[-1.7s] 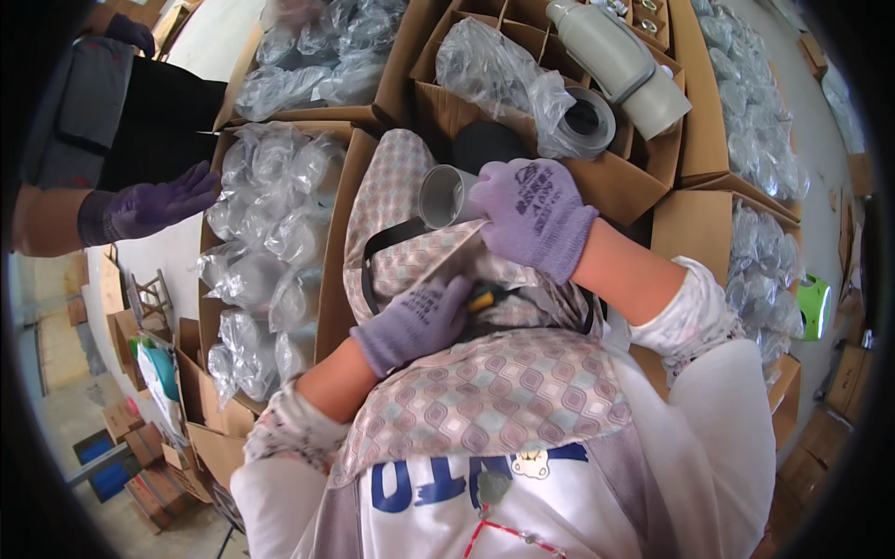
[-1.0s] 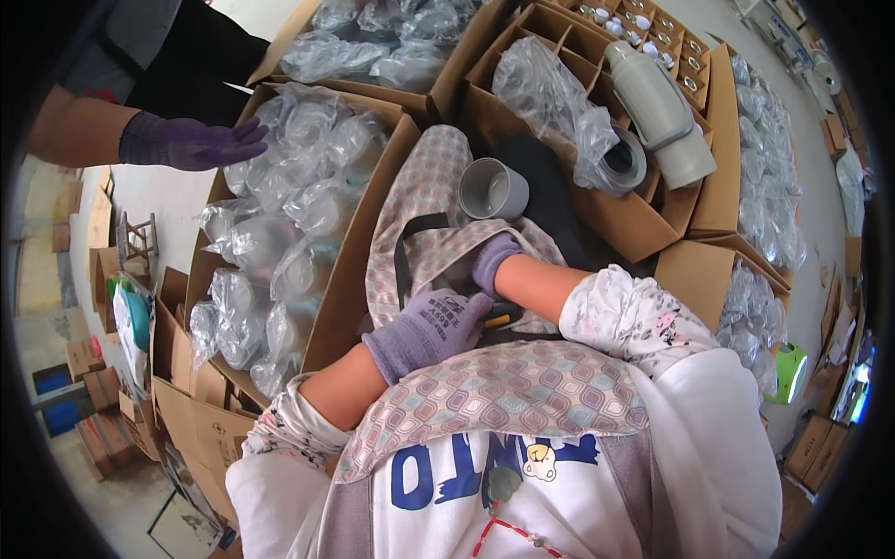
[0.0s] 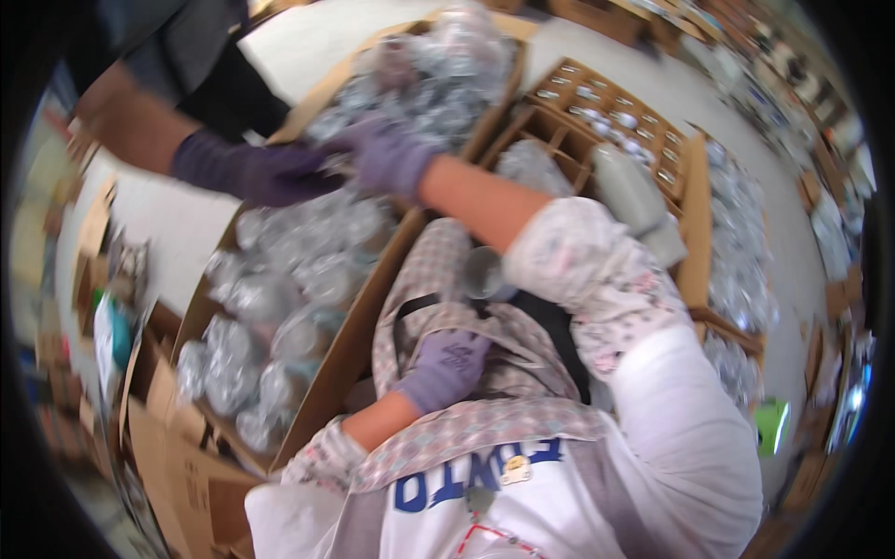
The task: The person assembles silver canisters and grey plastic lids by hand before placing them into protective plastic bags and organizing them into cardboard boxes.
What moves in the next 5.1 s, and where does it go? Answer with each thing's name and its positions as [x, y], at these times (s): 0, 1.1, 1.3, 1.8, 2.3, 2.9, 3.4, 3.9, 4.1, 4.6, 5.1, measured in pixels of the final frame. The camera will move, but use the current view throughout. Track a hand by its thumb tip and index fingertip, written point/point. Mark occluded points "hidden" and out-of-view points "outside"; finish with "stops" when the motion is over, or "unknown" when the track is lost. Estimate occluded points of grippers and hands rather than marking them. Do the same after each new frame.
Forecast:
grey plastic cup cap: [485, 274] [485, 274] [485, 274] [534, 305] [587, 154] [593, 176] [617, 134] [548, 195] [497, 337] [441, 361] [539, 357]
beige thermos with grey handle: [633, 200] [633, 200] [633, 200] [631, 202] [636, 217] [638, 232] [690, 195] [680, 225] [624, 287] [549, 305] [579, 242]
left hand: [478, 360]/[480, 346] [584, 206]/[589, 176] [585, 155]/[578, 145] [535, 271]/[564, 260] [577, 149]/[584, 130] [597, 152]/[592, 156] [625, 109]/[619, 104] [555, 208]/[543, 146] [515, 367]/[510, 378] [567, 298]/[563, 239] [540, 192]/[543, 178]
right hand: [338, 164]/[324, 155] [614, 279]/[614, 289] [638, 268]/[655, 266] [635, 202]/[649, 193] [658, 221]/[658, 211] [682, 268]/[689, 267] [741, 241]/[740, 225] [763, 233]/[748, 195] [708, 235]/[680, 198] [611, 219]/[592, 190] [636, 178]/[635, 166]

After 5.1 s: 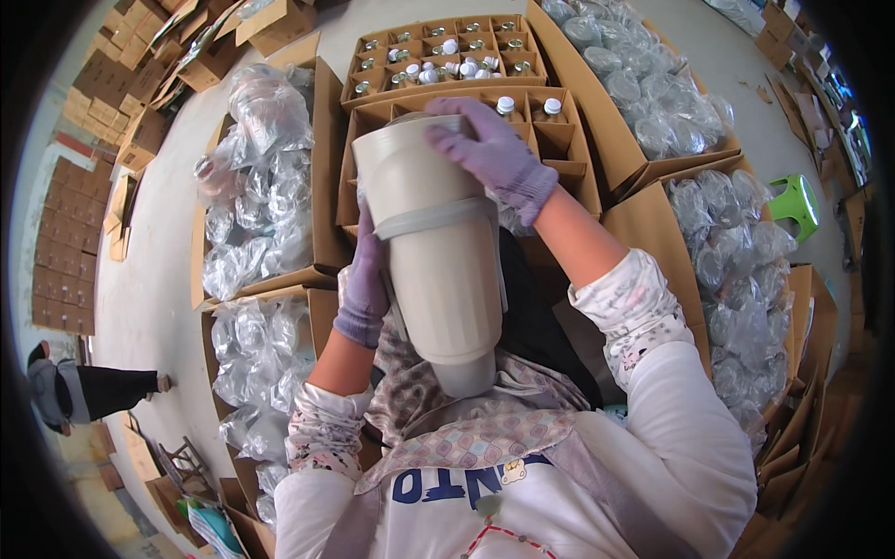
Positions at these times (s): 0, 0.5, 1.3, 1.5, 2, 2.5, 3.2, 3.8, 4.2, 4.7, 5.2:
beige thermos with grey handle: [434, 240] [434, 263] [448, 261] [446, 255] [443, 246] stops
grey threaded base lid: hidden [522, 198] [537, 190] [551, 186] [448, 31] [392, 24] [381, 64] [377, 55] [328, 26] [433, 33] [418, 140]
left hand: [356, 232]/[369, 201] [400, 185]/[396, 166] [390, 127]/[411, 127] [378, 111]/[403, 109] [420, 30]/[424, 45] [396, 58]/[357, 12] [286, 72]/[327, 33] [385, 81]/[364, 15] [315, 68]/[331, 16] [291, 96]/[348, 70] [356, 137]/[378, 122]
right hand: [431, 140]/[434, 119] [540, 194]/[550, 192] [551, 174]/[566, 175] [557, 165]/[560, 174] [429, 62]/[468, 9] [402, 86]/[419, 6] [415, 22]/[400, 30] [370, 79]/outside outside/[420, 3] [435, 58]/[447, 36] [439, 106]/[432, 112]

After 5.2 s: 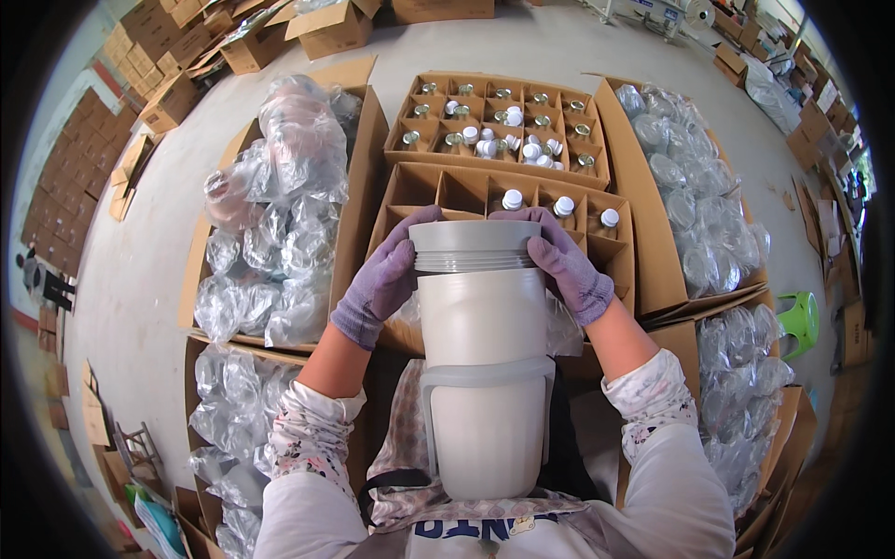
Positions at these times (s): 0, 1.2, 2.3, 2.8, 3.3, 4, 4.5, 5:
beige thermos with grey handle: [484, 380] [566, 435] [541, 471] [541, 472] [514, 404] [485, 391] stops
grey threaded base lid: [474, 245] [597, 285] [597, 285] [597, 285] [597, 285] [611, 213] [482, 259] [494, 264]
left hand: [409, 242]/[434, 215] outside/[533, 528] outside outside [496, 348]/[486, 334] [405, 217]/[437, 205] [416, 258]/[445, 230] [444, 273]/[446, 235]
right hand: [527, 242]/[506, 228] [653, 461]/[646, 376] outside/[636, 525] outside/[621, 522] [633, 279]/[636, 268] [618, 236]/[625, 227] [535, 266]/[513, 233] [551, 257]/[512, 242]

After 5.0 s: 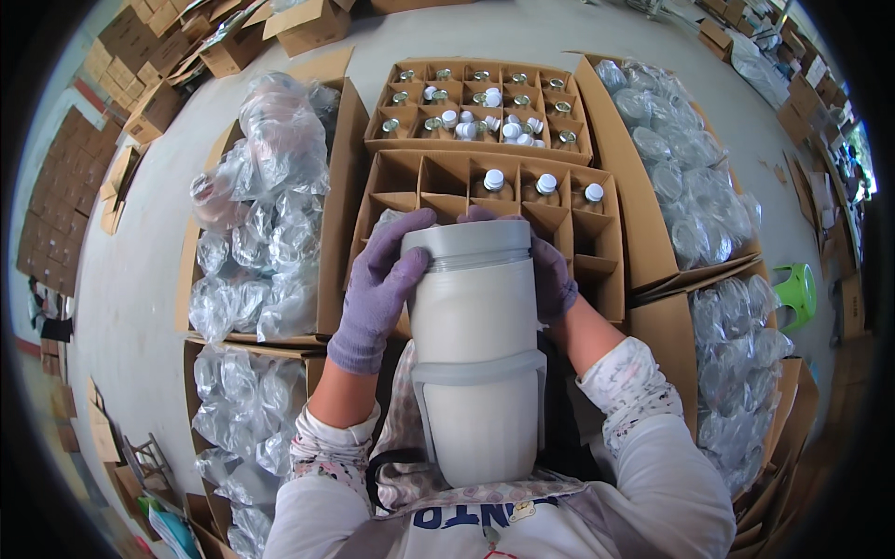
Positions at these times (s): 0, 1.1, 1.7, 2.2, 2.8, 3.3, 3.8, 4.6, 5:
beige thermos with grey handle: [475, 370] [470, 375] [470, 375] [466, 373] [454, 374] [472, 363] [448, 370] [538, 447] [453, 348]
grey threaded base lid: [467, 243] [472, 238] [452, 244] [462, 245] [432, 253] [488, 237] [464, 241] [638, 342] [423, 245]
clear plastic bag: [392, 224] [392, 224] [392, 224] [392, 224] [392, 224] [392, 224] [392, 224] [392, 224] [510, 281]
left hand: [417, 256]/[419, 218] [383, 223]/[439, 198] [384, 218]/[434, 204] [389, 220]/[435, 219] [387, 234]/[426, 226] [362, 230]/[403, 195] [389, 234]/[421, 215] [623, 389]/[617, 327] [340, 242]/[372, 219]
right hand: [524, 233]/[485, 220] [538, 201]/[499, 186] [459, 227]/[430, 208] [493, 201]/[451, 187] [449, 202]/[428, 199] [464, 127]/[439, 146] [472, 192]/[453, 206] [603, 325]/[615, 298] [535, 291]/[542, 232]

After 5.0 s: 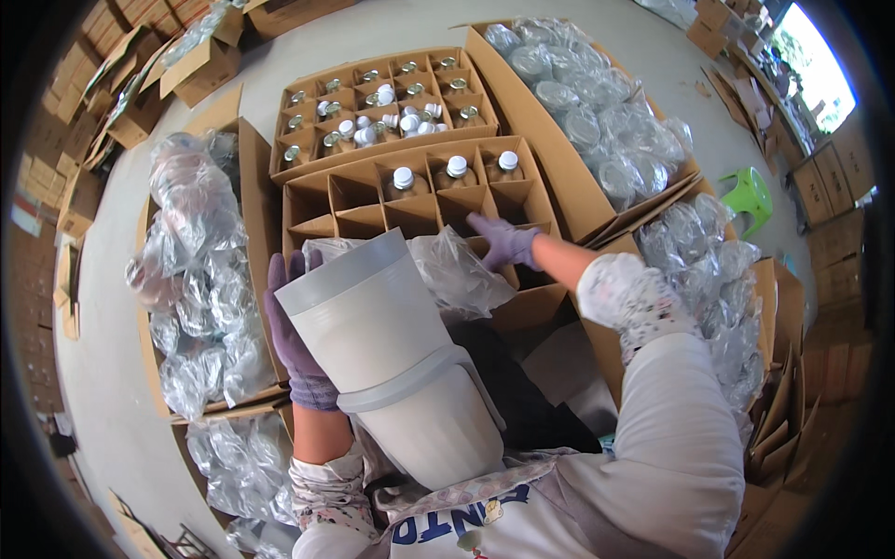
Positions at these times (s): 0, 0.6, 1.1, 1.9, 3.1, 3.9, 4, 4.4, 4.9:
grey plastic cup cap: hidden hidden [475, 494] hidden [280, 497] outside outside outside outside
beige thermos with grey handle: [399, 366] [391, 289] [416, 401] [390, 332] [259, 393] outside outside outside outside
grey threaded base lid: [343, 271] [344, 243] [349, 265] [400, 357] [143, 239] hidden hidden hidden hidden
clear plastic bag: [450, 273] [439, 240] [368, 256] [387, 281] [250, 369] outside outside outside outside
beige thermos with grey handle: hidden hidden hidden hidden [250, 530] [250, 530] [250, 530] [271, 511] [272, 508]
clear plastic bag: hidden hidden hidden hidden [244, 536] [244, 536] [244, 536] [268, 516] [269, 515]
left hand: [267, 291]/[291, 259] [283, 251]/[281, 230] [310, 394]/[305, 379] [321, 302]/[325, 288] outside outside outside [290, 531]/[274, 528] [296, 552]/[286, 557]
right hand: [477, 276]/[469, 216] [428, 231]/[444, 223] [476, 348]/[497, 335] [431, 267]/[439, 272] [275, 371]/[239, 313] [289, 547]/[284, 539] [288, 555]/[287, 548] [283, 499]/[284, 491] [287, 507]/[284, 487]

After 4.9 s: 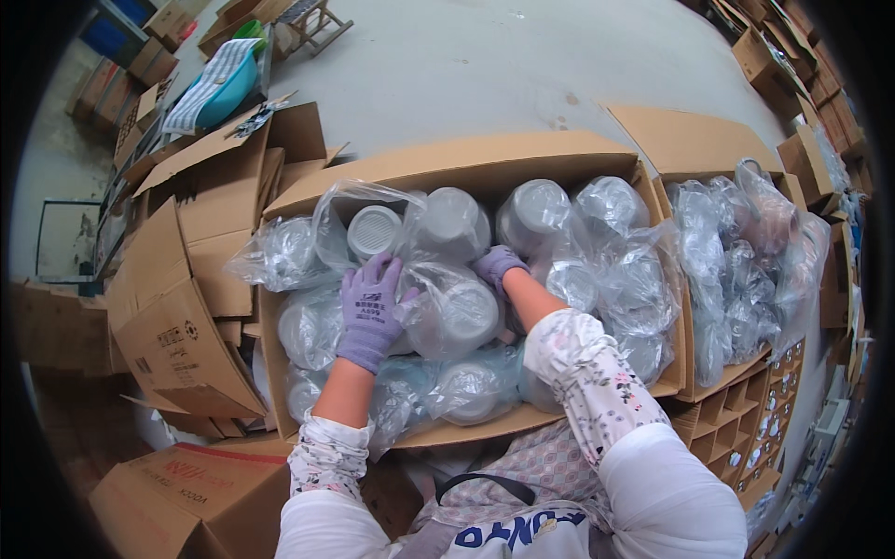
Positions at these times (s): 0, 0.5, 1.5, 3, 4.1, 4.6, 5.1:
beige thermos with grey handle: [450, 228] [488, 162] [650, 558] [692, 558] [706, 544] [717, 509] [683, 520]
clear plastic bag: [447, 228] [488, 117] [648, 508] [569, 474] stops
grey threaded base lid: [449, 214] [495, 37] [712, 545] [739, 536] [769, 506] [772, 485] [777, 429]
silver canister with white cap: hidden hidden [742, 480] [742, 480] hidden [708, 423] [770, 463]
left hand: [414, 293]/[396, 261] [413, 287]/[393, 257] [703, 543]/[721, 531] [757, 519]/[770, 492] [779, 494]/[784, 507] [772, 488]/[762, 491] [770, 436]/[771, 449]
right hand: [465, 265]/[485, 258] [544, 205]/[536, 188] outside outside/[750, 536] [794, 493]/[784, 482] [722, 433]/[730, 426] [769, 495]/[792, 488]

